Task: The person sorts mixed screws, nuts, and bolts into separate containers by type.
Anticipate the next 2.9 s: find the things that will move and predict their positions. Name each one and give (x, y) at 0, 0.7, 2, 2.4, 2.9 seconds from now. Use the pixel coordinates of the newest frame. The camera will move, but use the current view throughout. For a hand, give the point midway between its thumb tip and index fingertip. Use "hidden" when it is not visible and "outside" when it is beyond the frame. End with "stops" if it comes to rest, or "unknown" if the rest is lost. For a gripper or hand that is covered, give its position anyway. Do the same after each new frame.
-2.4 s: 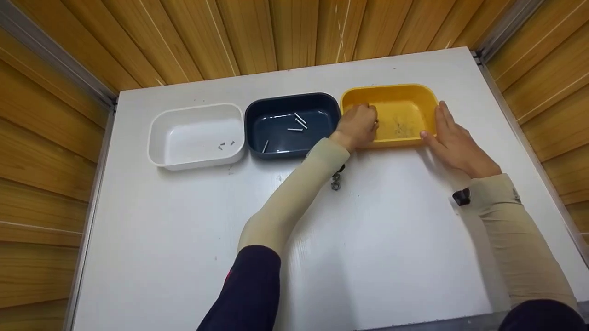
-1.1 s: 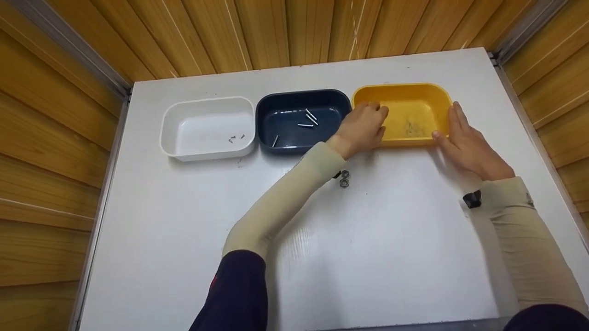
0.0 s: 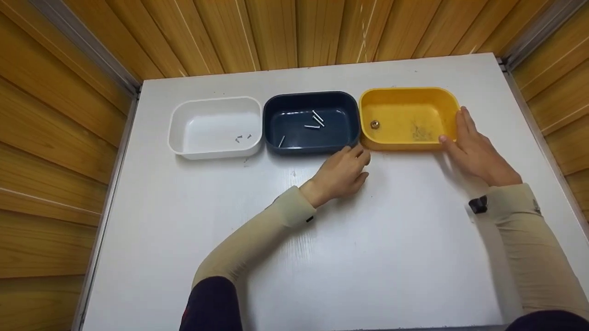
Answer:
silver hex nut: (349, 185) (349, 185) (352, 185) (354, 179) (358, 162)
left hand: (371, 171) (353, 184) (351, 190) (355, 184) (361, 167)

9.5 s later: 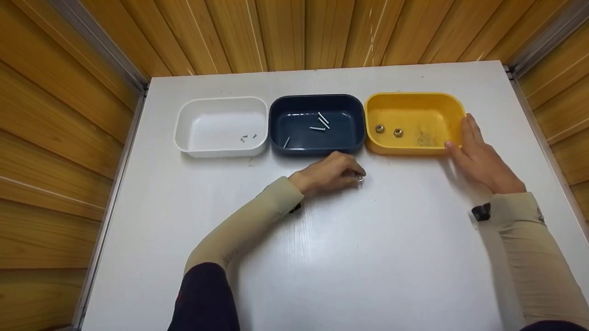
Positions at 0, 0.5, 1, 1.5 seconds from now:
silver hex nut: (361, 178) (372, 171) (384, 159) (391, 143)
left hand: (367, 182) (379, 177) (392, 166) (400, 149)

